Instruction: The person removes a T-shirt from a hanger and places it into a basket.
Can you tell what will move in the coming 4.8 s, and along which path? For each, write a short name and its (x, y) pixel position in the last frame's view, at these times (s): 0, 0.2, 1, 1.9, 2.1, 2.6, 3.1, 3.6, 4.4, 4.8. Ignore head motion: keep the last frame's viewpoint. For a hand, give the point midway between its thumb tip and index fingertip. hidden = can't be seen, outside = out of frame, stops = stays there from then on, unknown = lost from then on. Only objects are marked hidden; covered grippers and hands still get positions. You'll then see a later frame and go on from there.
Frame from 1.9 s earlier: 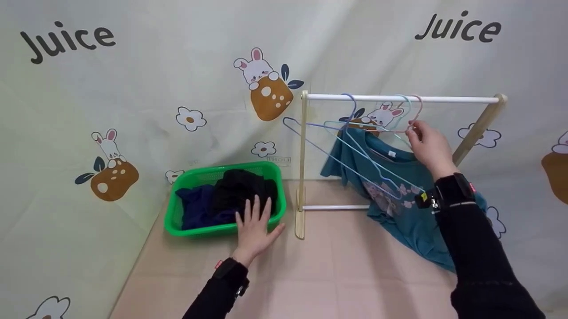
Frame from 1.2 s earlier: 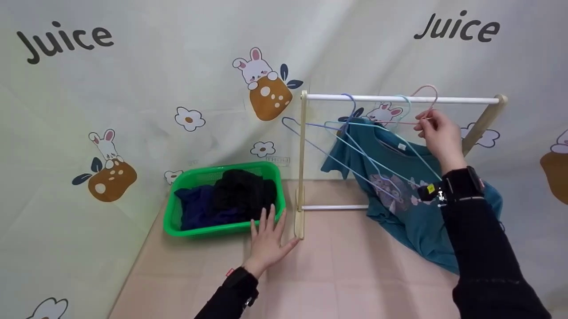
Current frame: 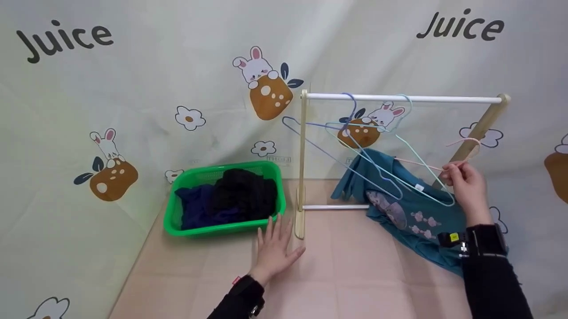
teal T-shirt: (415, 215) (414, 218) (405, 222) (388, 232) (381, 234) (371, 239) (363, 242) (349, 237) (328, 236) (327, 247)
pink wire hanger: (432, 174) (434, 181) (433, 205) (390, 228) (377, 233) (360, 238) (357, 232) (357, 219) (344, 209) (343, 201)
left hand: (294, 235) (294, 236) (294, 237) (306, 235) (313, 236) (315, 241) (303, 232) (275, 213) (275, 204) (291, 225)
right hand: (443, 169) (444, 176) (449, 208) (398, 230) (383, 235) (365, 239) (366, 232) (378, 221) (365, 216) (365, 208)

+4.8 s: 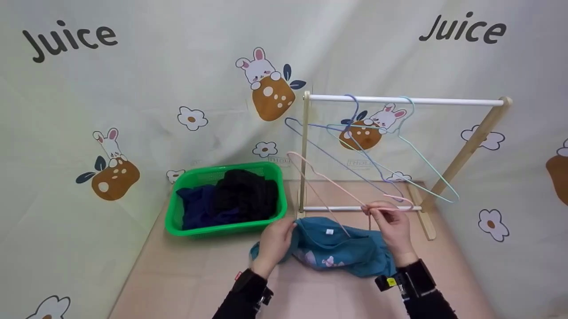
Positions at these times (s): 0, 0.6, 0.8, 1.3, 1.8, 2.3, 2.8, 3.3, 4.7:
pink wire hanger: (344, 202) (351, 185) (355, 180) (406, 173) (417, 172) (402, 164) (382, 141) (377, 149) (384, 158)
left hand: (292, 225) (293, 234) (292, 235) (293, 236) (302, 242) (306, 246) (307, 248) (311, 250) (313, 257)
right hand: (367, 210) (377, 197) (382, 193) (438, 175) (449, 171) (420, 147) (396, 123) (380, 131) (381, 173)

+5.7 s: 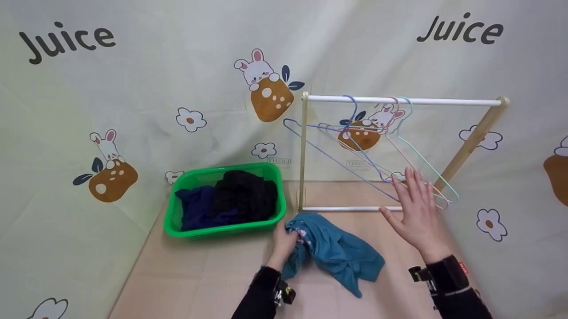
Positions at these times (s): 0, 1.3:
teal T-shirt: (330, 250) (231, 195)
left hand: (290, 231) (212, 173)

